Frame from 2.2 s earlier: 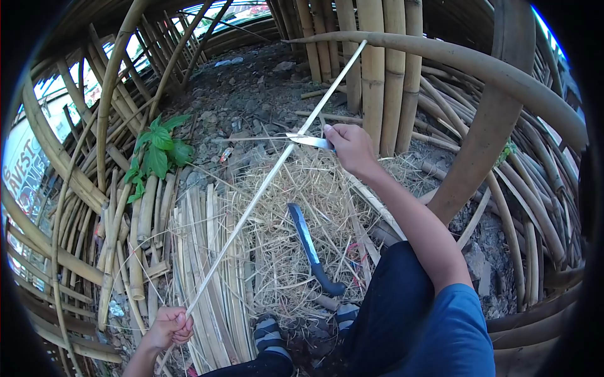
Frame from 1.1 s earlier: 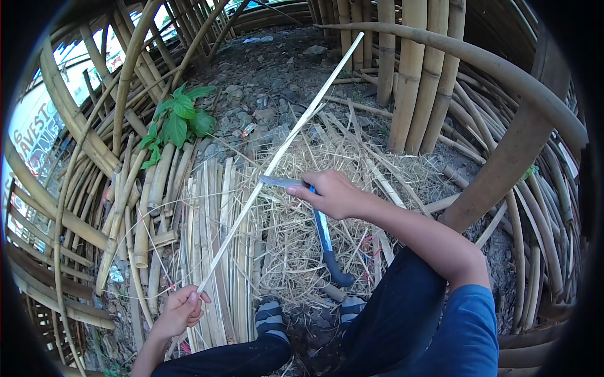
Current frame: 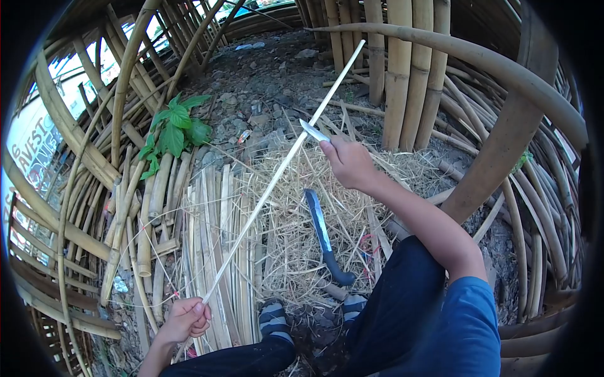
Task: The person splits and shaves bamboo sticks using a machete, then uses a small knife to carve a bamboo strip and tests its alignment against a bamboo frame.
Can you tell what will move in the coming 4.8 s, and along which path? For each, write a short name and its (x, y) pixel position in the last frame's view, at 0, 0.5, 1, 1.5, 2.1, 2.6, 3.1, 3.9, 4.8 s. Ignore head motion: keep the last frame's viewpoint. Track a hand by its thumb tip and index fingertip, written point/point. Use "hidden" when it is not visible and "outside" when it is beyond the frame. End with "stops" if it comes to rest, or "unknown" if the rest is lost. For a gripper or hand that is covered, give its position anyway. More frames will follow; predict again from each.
long pale bamboo strip: (275, 179) (280, 179) (279, 181) (293, 188) (285, 176) (306, 164) (314, 173) (304, 167) (271, 172)
small knife with blue handle: (325, 140) (315, 164) (320, 148) (330, 153) (366, 123) (251, 269) (258, 269) (280, 237) (383, 135)
left hand: (200, 305)/(208, 319) (203, 304)/(210, 320) (204, 303)/(212, 318) (206, 306)/(213, 322) (204, 299)/(211, 313) (220, 277)/(228, 295) (225, 284)/(230, 302) (220, 281)/(225, 300) (200, 286)/(205, 303)
right hand: (321, 147)/(331, 154) (316, 156)/(324, 168) (314, 156)/(326, 171) (328, 153)/(338, 165) (358, 123)/(361, 139) (250, 265)/(264, 286) (259, 269)/(276, 281) (279, 233)/(293, 250) (385, 128)/(383, 148)

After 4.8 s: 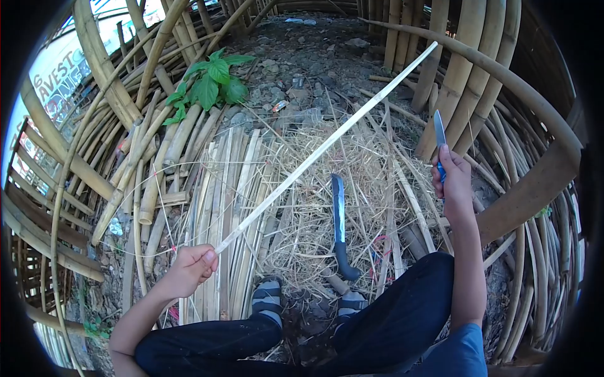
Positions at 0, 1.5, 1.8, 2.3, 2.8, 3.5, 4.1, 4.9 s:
long pale bamboo strip: (323, 148) (368, 142) (364, 136) (362, 133) (362, 130) (363, 136) (360, 149) (314, 152)
small knife with blue handle: (442, 146) (304, 224) (306, 218) (327, 197) (332, 193) (352, 178) (392, 143) (406, 157)
left hand: (214, 252)/(214, 271) (263, 242)/(265, 254) (266, 238)/(266, 250) (259, 238)/(262, 252) (257, 240)/(258, 254) (257, 244)/(257, 257) (246, 254)/(248, 266) (212, 257)/(216, 271)
right hand: (446, 140)/(438, 158) (297, 229)/(322, 228) (293, 227)/(323, 227) (313, 202)/(341, 205) (316, 198)/(347, 197) (338, 182)/(368, 185) (386, 145)/(402, 156) (396, 134)/(390, 154)

